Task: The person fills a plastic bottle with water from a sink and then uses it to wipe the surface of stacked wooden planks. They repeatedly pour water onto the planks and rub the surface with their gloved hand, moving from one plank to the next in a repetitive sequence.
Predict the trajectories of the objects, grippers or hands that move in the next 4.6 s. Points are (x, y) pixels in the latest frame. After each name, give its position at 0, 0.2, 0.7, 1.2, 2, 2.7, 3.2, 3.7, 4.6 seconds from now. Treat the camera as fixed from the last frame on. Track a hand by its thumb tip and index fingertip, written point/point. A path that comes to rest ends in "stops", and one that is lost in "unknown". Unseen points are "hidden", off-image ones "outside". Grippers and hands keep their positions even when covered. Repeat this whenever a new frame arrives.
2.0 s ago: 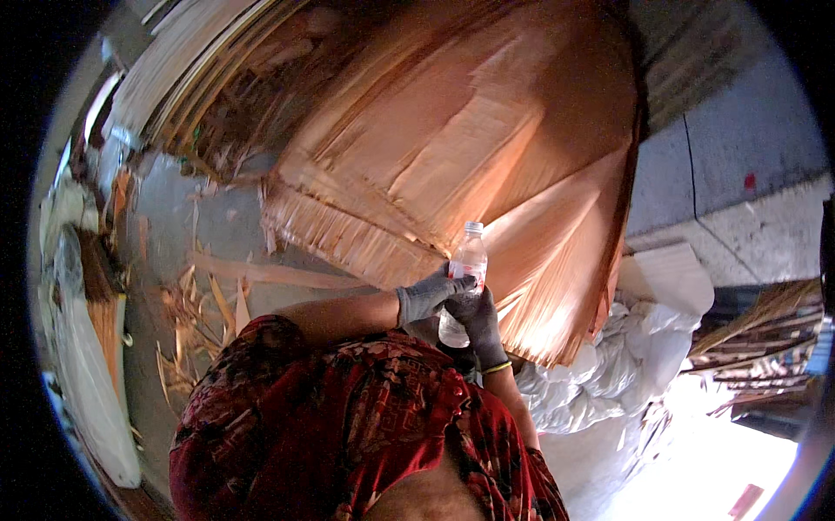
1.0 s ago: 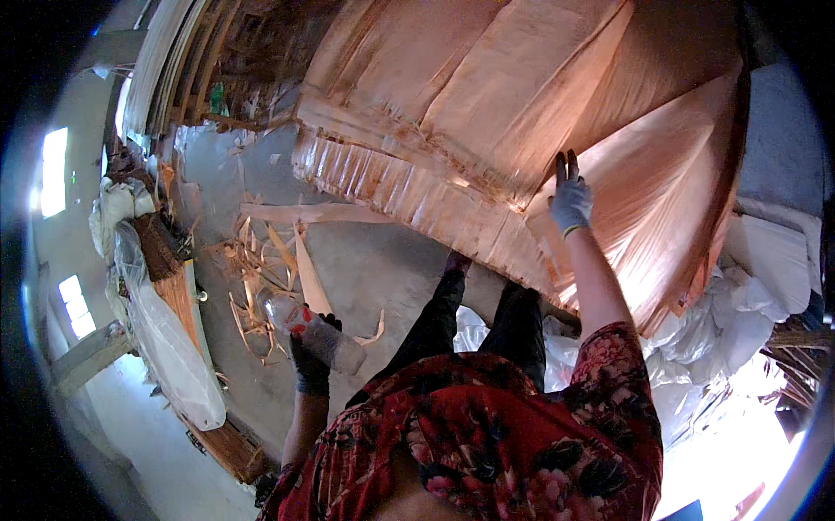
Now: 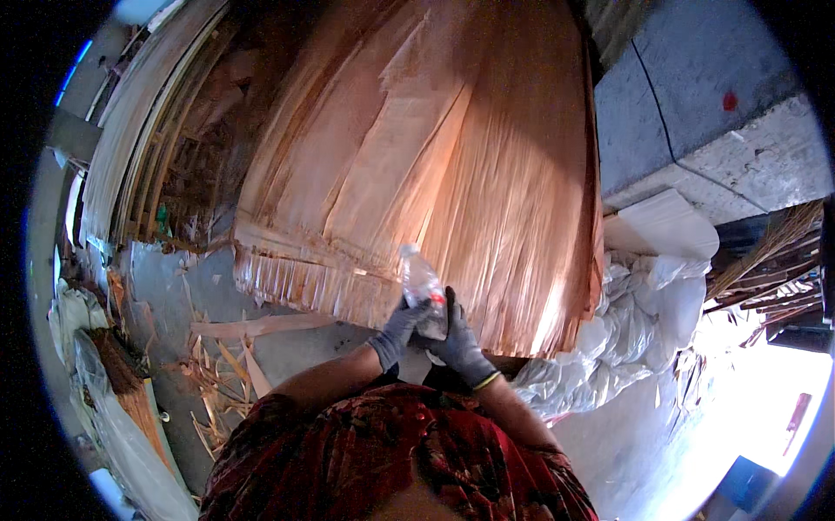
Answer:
clear plastic bottle with red label: (425, 293) (449, 324) (618, 264) (529, 288) (535, 308) (585, 322) (536, 309) (516, 297) (492, 289)
split wood veneer sheet: (365, 143) (365, 143) (306, 171) (300, 159) (411, 123) (521, 187) (497, 156) stops
wood veneer sheet with dark streak: hidden hidden hidden hidden (303, 154) (303, 154) (348, 154) (306, 149) (276, 86)
left hand: (426, 304)/(429, 294) (415, 330)/(426, 322) (327, 246)/(305, 261) (308, 221)/(315, 222) (425, 236)/(426, 236) (520, 312)/(522, 297) (316, 234)/(301, 251) (289, 227)/(304, 228) (337, 188)/(338, 197)
right hand: (421, 341)/(454, 291) (469, 352)/(479, 309) (613, 262)/(618, 256) (520, 301)/(529, 293) (528, 326)/(542, 311) (571, 348)/(593, 326) (530, 330)/(546, 310) (516, 313)/(519, 302) (486, 311)/(500, 291)

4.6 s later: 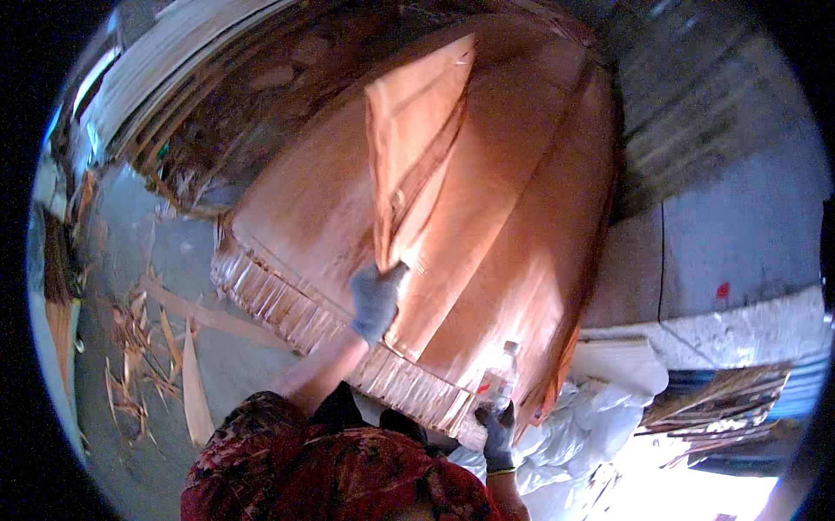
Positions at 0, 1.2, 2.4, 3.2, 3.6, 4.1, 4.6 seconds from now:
clear plastic bottle with red label: (491, 393) (513, 456) (456, 367) (429, 351) (371, 265) (378, 219) (408, 284)
wood veneer sheet with dark streak: (417, 150) (482, 258) (415, 219) stops
wood veneer sheet with knot marks: (313, 208) (313, 208) (272, 182) (277, 171) (272, 190) (284, 191) (293, 181)
left hand: (402, 266)/(396, 272) (441, 324)/(430, 297) (274, 240)/(268, 247) (268, 232)/(271, 229) (244, 227)/(260, 218) (257, 243)/(255, 254) (259, 222)/(245, 238)
right hand: (482, 410)/(496, 396) (495, 468)/(504, 456) (451, 387)/(458, 377) (423, 371)/(438, 349) (405, 279)/(384, 244) (396, 252)/(386, 204) (401, 310)/(428, 270)

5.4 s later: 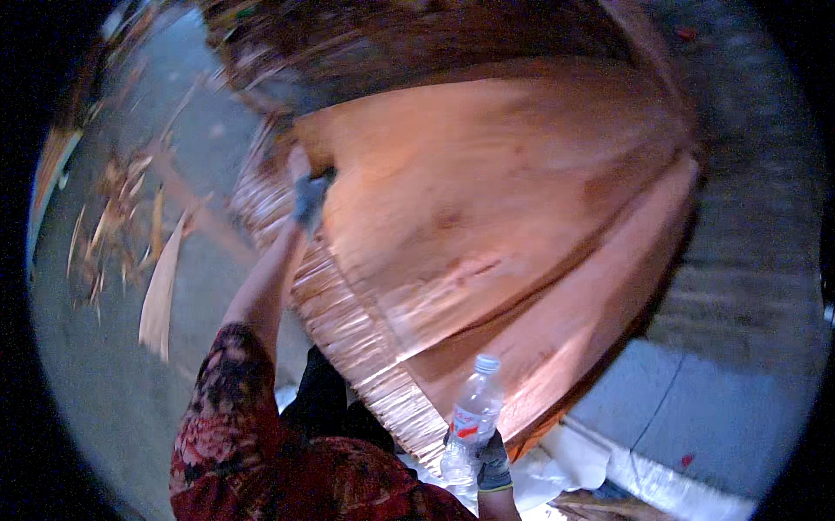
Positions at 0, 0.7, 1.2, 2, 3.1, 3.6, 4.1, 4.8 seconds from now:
clear plastic bottle with red label: (471, 419) (522, 493) outside (532, 491) (533, 475) (522, 471) (486, 466) (493, 520)
wood veneer sheet with knot marks: (483, 195) (663, 427) (615, 442) (584, 370) stops
wood veneer sheet with pale torn patch: hidden (493, 186) (493, 186) (493, 186) (504, 203) (497, 205) (472, 228) (498, 217)
left hand: (341, 165)/(341, 162) (588, 456)/(608, 441) (534, 499)/(552, 494) (421, 331)/(412, 310) (322, 191)/(302, 188) (344, 179)/(308, 165) (353, 147)/(352, 141) (636, 223)/(603, 155)
right hand: (474, 444)/(468, 422) outside/(514, 489) outside/(510, 514) (525, 517)/(521, 483) (527, 508)/(520, 462) (520, 498)/(508, 458) (474, 495)/(487, 462) outside/(510, 520)

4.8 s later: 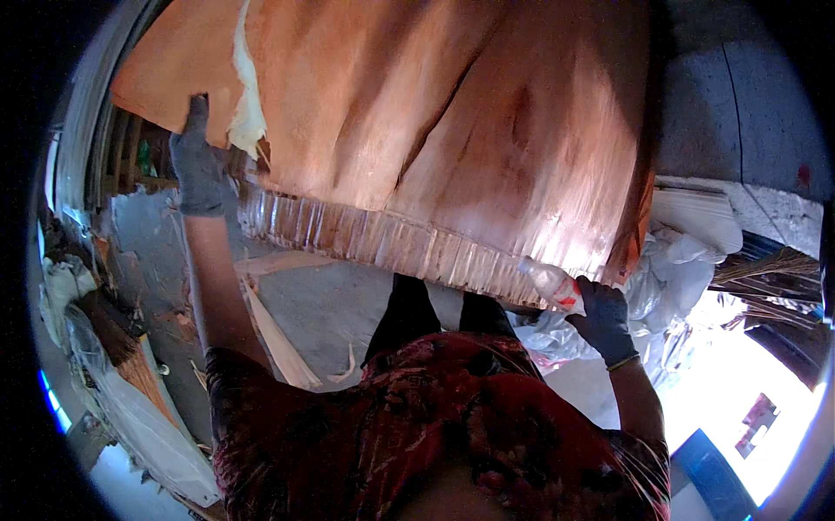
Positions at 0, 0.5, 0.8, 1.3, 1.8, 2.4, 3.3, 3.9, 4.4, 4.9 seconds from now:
clear plastic bottle with red label: (558, 287) (598, 311) (608, 315) (648, 329) (706, 334) (683, 293) (678, 255) (644, 295) (563, 299) (496, 331)
wood veneer sheet with pale torn patch: (313, 91) outside (622, 80) (608, 128) (585, 139) (561, 120) (551, 116) (596, 132) stops
left hand: (202, 98)/(201, 88) (556, 120)/(550, 82) (659, 205)/(672, 181) (659, 263)/(654, 261) (665, 279)/(664, 281) (499, 187)/(470, 159) (583, 225)/(555, 184) (464, 215)/(456, 207) (382, 347)/(367, 331) (340, 337)/(331, 320)
right hand: (564, 318)/(578, 277) (590, 326)/(605, 307) (603, 334)/(615, 312) (642, 346)/(649, 329) (689, 339)/(694, 324) (662, 319)/(670, 304) (674, 276)/(664, 257) (633, 324)/(640, 291) (563, 324)/(566, 284) (508, 347)/(496, 331)

